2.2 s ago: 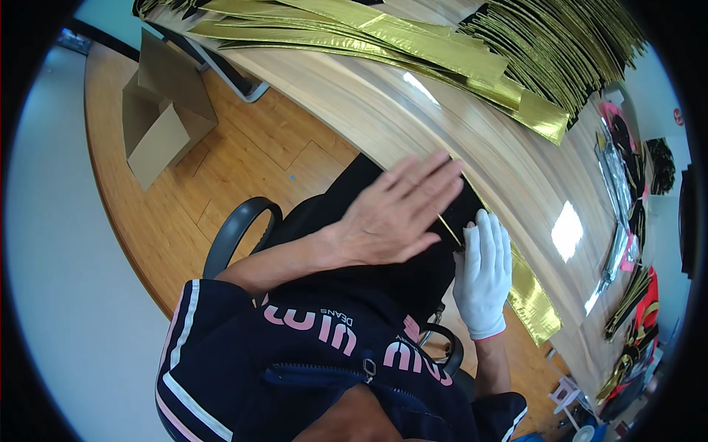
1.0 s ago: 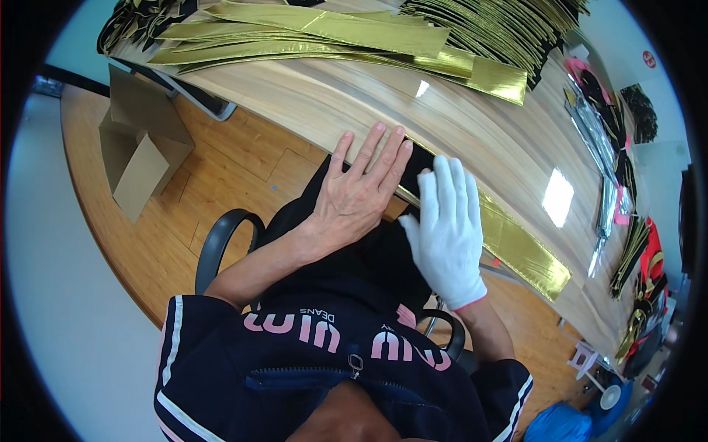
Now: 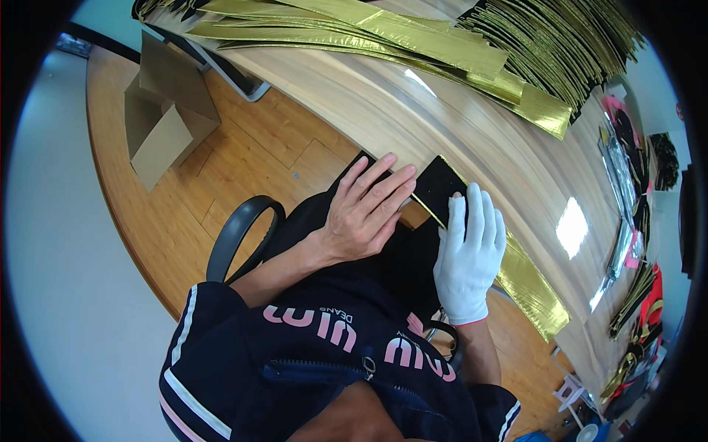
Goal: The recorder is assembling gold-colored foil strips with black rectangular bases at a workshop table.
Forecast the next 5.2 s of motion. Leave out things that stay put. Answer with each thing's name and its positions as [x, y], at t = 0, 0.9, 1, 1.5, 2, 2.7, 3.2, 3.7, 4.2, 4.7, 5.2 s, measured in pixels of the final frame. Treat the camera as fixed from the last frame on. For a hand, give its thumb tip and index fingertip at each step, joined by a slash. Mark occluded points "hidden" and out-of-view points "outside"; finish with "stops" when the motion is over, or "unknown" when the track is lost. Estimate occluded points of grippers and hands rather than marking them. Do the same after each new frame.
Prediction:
gold foil strip with black backing: [493, 238] [493, 242] [496, 242] [492, 259] [496, 253] [499, 256] [497, 253] [485, 232] [487, 231] [471, 226] [469, 221]
left hand: [392, 213]/[412, 182] [445, 230]/[487, 203] [449, 224]/[489, 199] [437, 232]/[478, 210] [432, 231]/[480, 219] [425, 224]/[472, 214] [425, 226]/[473, 211] [429, 230]/[455, 219] [440, 232]/[481, 202] [436, 234]/[476, 204] [434, 236]/[477, 200]
right hand: [447, 230]/[458, 195] [450, 232]/[460, 199] [451, 230]/[460, 198] [444, 256]/[456, 228] [503, 316]/[501, 306] [538, 305]/[540, 298] [531, 300]/[568, 295] [497, 268]/[532, 241] [517, 267]/[556, 249] [484, 265]/[521, 243] [472, 258]/[506, 234]

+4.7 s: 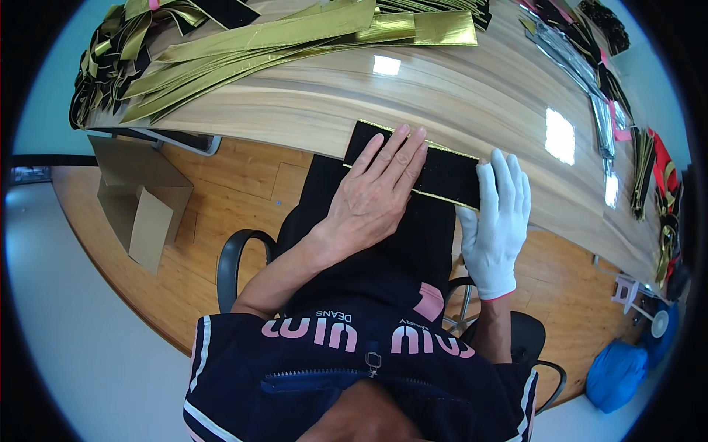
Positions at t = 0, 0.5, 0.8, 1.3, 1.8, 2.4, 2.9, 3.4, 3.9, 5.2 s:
left hand: [401, 192]/[421, 145] [398, 195]/[415, 140] [404, 198]/[420, 146] [401, 189]/[417, 162] [398, 185]/[421, 155] [393, 182]/[414, 149] [391, 180]/[421, 152] [392, 183]/[423, 154] [393, 183]/[426, 156] [386, 180]/[427, 160]
right hand: [458, 199]/[485, 160] [448, 199]/[466, 159] [448, 199]/[458, 159] [400, 204]/[425, 160] [424, 197]/[452, 159] [433, 194]/[460, 157] [484, 191]/[502, 144] [500, 163]/[516, 132] [512, 170]/[525, 142] [502, 213]/[503, 205]

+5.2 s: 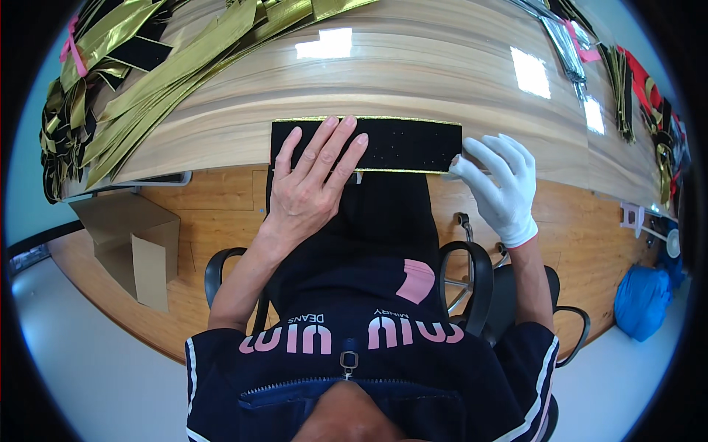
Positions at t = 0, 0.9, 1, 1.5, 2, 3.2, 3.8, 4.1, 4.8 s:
gold foil strip with black backing: [179, 57] [179, 57] [179, 57] [179, 57] [179, 57] [179, 57] [172, 66] [222, 71] [353, 132]
left hand: [330, 169]/[361, 136] [346, 168]/[364, 135] [343, 167]/[363, 135] [330, 166]/[363, 137] [345, 162]/[362, 129] [350, 141]/[354, 118] [352, 138]/[353, 114] [346, 158]/[350, 140] [351, 166]/[354, 143]
right hand: [466, 170]/[463, 161] [464, 169]/[460, 154] [464, 169]/[458, 152] [457, 168]/[456, 161] [455, 163]/[455, 149] unknown

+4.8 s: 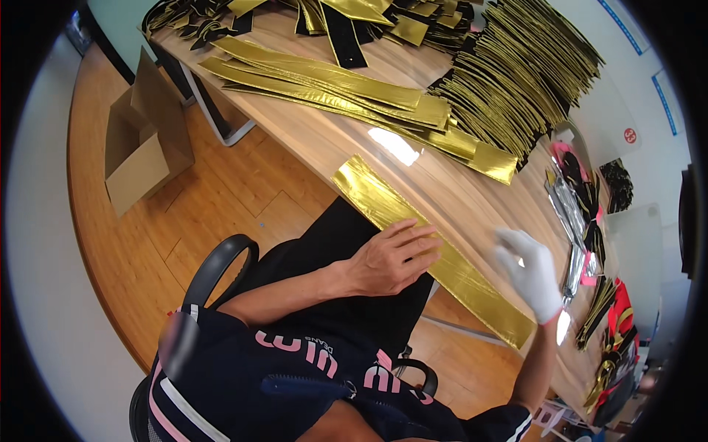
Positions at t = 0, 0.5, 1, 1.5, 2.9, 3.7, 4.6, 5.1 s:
gold foil strip with black backing: [436, 250] [427, 239] [439, 252] [438, 255] [453, 264] [454, 277] stops
left hand: [418, 268]/[434, 257] [359, 212]/[357, 200] [383, 206]/[373, 208] [387, 221]/[368, 225] [389, 227]/[385, 213] [379, 224]/[387, 220] [394, 243]/[417, 223] [424, 266]/[432, 219]
right hand: [498, 255]/[503, 235] [425, 242]/[420, 204] [418, 210]/[417, 195] [418, 206]/[419, 199] [421, 198]/[418, 192] [420, 199]/[417, 198] [427, 203]/[420, 201] [448, 231]/[444, 208]

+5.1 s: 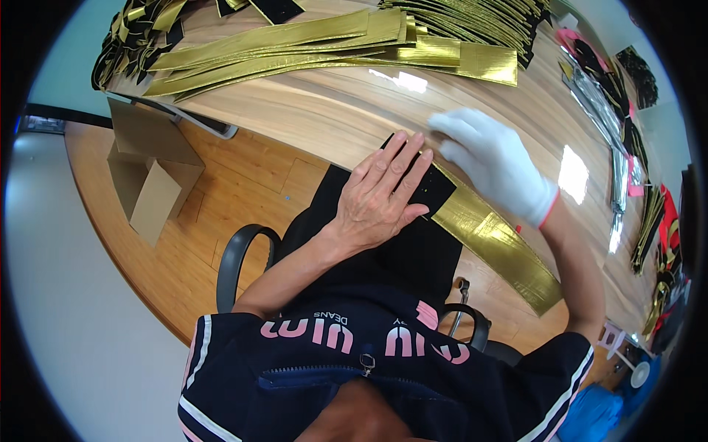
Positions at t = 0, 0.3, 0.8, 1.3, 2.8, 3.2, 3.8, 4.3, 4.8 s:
left hand: [430, 210]/[425, 151] [441, 206]/[435, 146] [432, 233]/[446, 165] [424, 225]/[442, 176] [419, 224]/[443, 166] [422, 213]/[445, 178] [422, 213]/[449, 182] [419, 211]/[454, 182] [395, 206]/[420, 167]
right hand: [450, 160]/[434, 134] [457, 249]/[464, 197] [469, 237]/[465, 201] [469, 234]/[462, 201] [445, 240]/[442, 201] [449, 245]/[447, 211] [484, 274]/[479, 256] [497, 271]/[486, 258] [532, 284]/[518, 271]

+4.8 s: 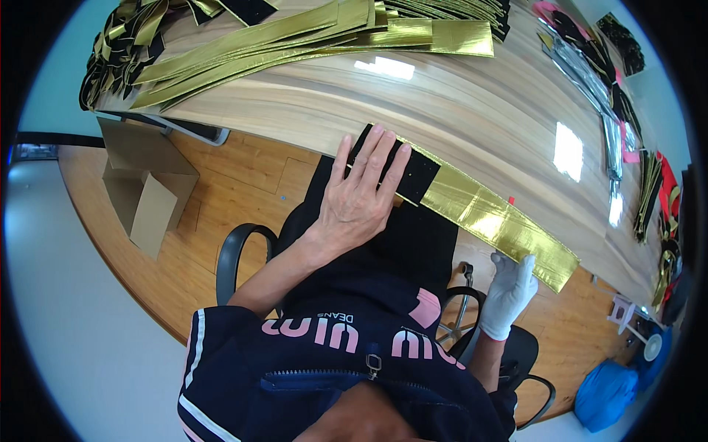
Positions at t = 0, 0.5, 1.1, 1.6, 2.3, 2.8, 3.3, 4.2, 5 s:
gold foil strip with black backing: [462, 201] [482, 202] [431, 180] stops
left hand: [382, 189]/[403, 146] [394, 197]/[421, 154] [405, 202]/[413, 159] [401, 200]/[408, 148] [412, 206]/[428, 167] [405, 196]/[420, 161] [398, 195]/[416, 158] [411, 200]/[426, 160] [404, 194]/[425, 161]
right hand: [532, 257]/[517, 246] [543, 250]/[549, 238] [443, 214]/[458, 176] [462, 211]/[460, 177] [460, 215]/[468, 176] [411, 224]/[428, 184] [445, 211]/[448, 179] [500, 211]/[498, 179] [444, 222]/[473, 181]

